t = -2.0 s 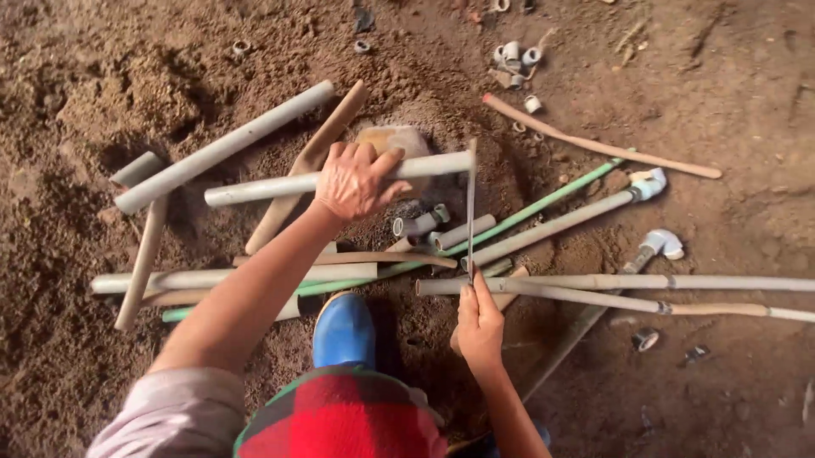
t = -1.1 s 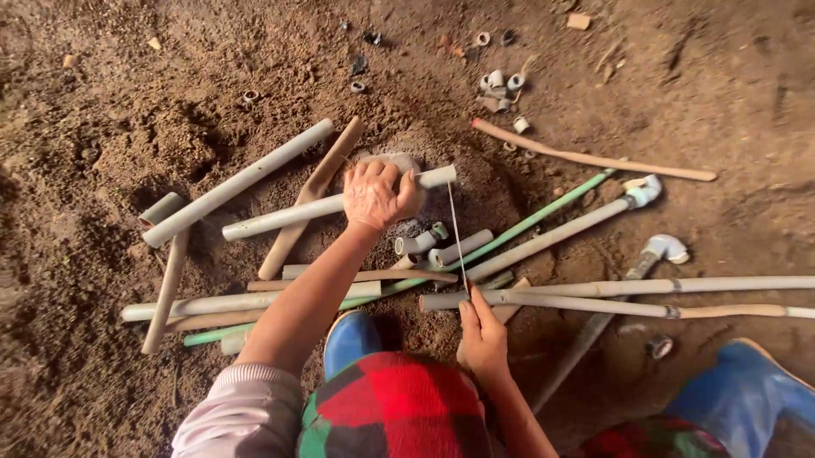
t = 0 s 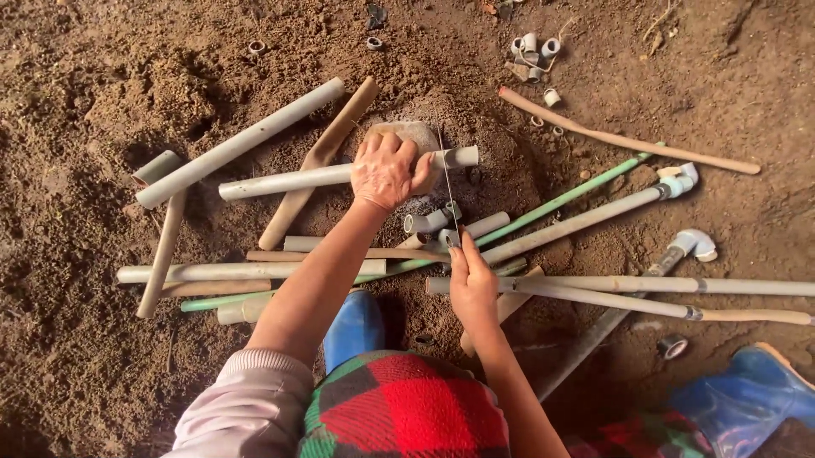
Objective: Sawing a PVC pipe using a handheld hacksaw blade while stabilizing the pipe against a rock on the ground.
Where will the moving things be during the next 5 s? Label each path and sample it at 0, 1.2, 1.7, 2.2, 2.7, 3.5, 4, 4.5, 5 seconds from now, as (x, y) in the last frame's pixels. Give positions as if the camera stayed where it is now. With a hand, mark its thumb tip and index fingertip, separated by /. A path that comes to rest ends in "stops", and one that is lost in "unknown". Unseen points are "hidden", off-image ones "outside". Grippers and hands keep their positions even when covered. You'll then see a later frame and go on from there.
hacksaw blade: (450, 188) (446, 174) (446, 171) (448, 185) (448, 191) (452, 210) (448, 192) (446, 185) (448, 192)
right hand: (454, 252)/(464, 234) (448, 236)/(458, 220) (449, 240)/(458, 224) (453, 251)/(461, 232) (451, 262)/(463, 244) (464, 288)/(467, 268) (456, 255)/(460, 238) (452, 250)/(457, 229) (453, 261)/(460, 243)

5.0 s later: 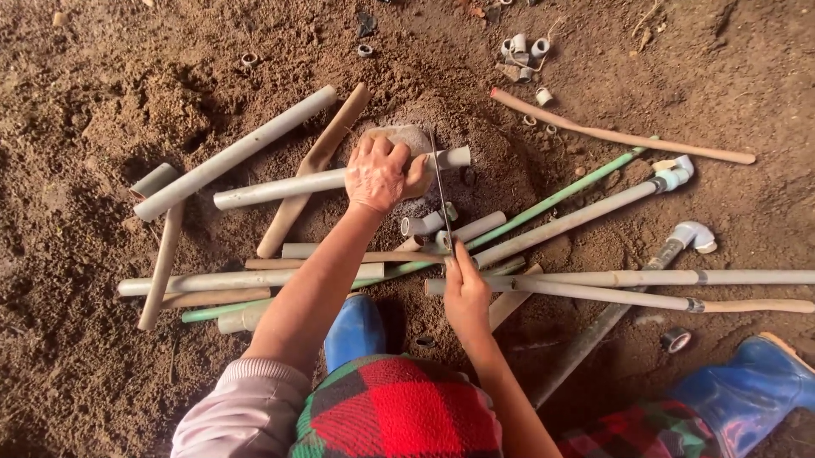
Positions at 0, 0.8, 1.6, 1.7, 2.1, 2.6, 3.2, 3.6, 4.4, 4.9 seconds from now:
hacksaw blade: (442, 193) (440, 177) (444, 197) (439, 175) (444, 195) (440, 195) (458, 215) (445, 215) (438, 184) (438, 188)
right hand: (449, 262)/(457, 244) (446, 240)/(454, 222) (450, 265)/(460, 247) (446, 244)/(454, 227) (446, 260)/(455, 242) (443, 266)/(452, 245) (467, 279)/(470, 266) (454, 280)/(462, 262) (444, 253)/(451, 233) (444, 256)/(452, 236)

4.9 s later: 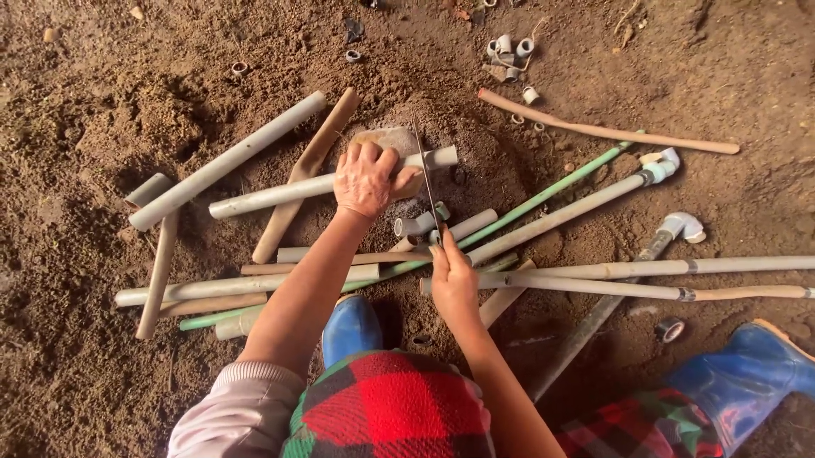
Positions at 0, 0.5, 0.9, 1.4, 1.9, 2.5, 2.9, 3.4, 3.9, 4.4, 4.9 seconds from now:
hacksaw blade: (428, 187) (428, 186) (430, 193) (429, 190) (431, 195) (434, 207) (444, 155) (435, 212) (433, 206) stops
right hand: (437, 254)/(444, 234) (438, 251)/(446, 232) (438, 259)/(447, 240) (439, 257)/(447, 239) (439, 264)/(450, 244) (442, 277)/(453, 259) (451, 232)/(457, 218) (447, 277)/(453, 259) (442, 275)/(451, 261) (446, 272)/(451, 252) (445, 270)/(453, 250)

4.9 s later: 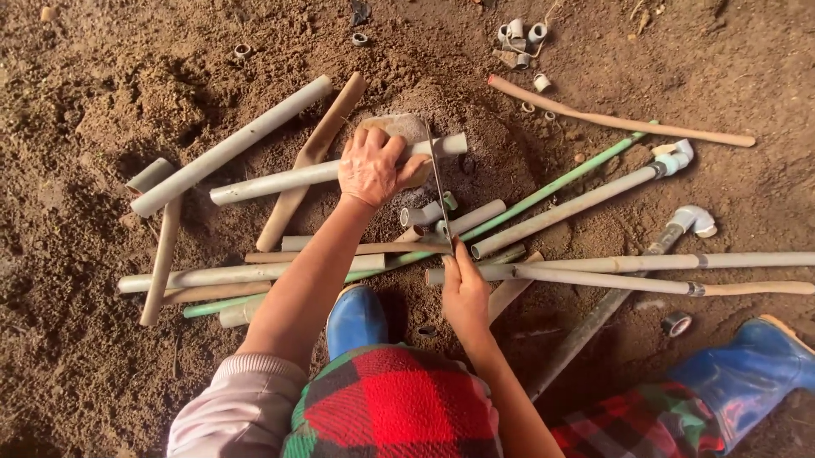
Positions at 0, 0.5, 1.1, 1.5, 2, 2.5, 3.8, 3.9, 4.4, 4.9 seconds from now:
light gray PVC pipe: (339, 170) (341, 167) (340, 175) (335, 178) (307, 183) stops
hacksaw blade: (441, 192) (443, 188) (436, 185) (445, 190) (440, 195) (413, 187) (411, 181) (404, 164) stops
left hand: (421, 158)/(397, 151) (423, 154)/(400, 146) (421, 155)/(396, 148) (418, 174)/(397, 150) (351, 170)/(352, 163) (358, 169)/(353, 160) (365, 165)/(356, 161) (363, 166)/(356, 163) (357, 166)/(355, 161) (357, 170)/(354, 162)
right hand: (451, 263)/(459, 243) (450, 258)/(461, 242) (439, 253)/(448, 234) (460, 256)/(462, 240) (456, 277)/(460, 252) (432, 265)/(438, 245) (428, 256)/(436, 235) (421, 236)/(429, 215) (417, 249)/(425, 229) (418, 240)/(425, 220)

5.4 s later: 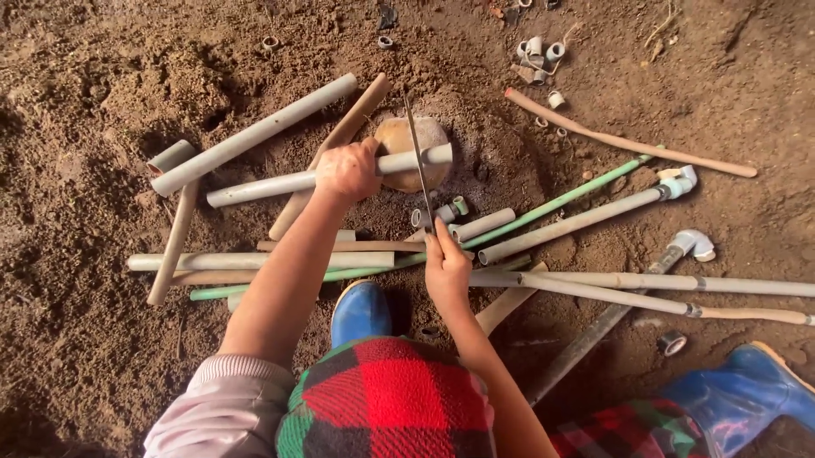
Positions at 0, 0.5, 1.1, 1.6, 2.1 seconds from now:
hacksaw blade: (420, 168) (417, 185) (428, 183) (426, 182) (421, 166)

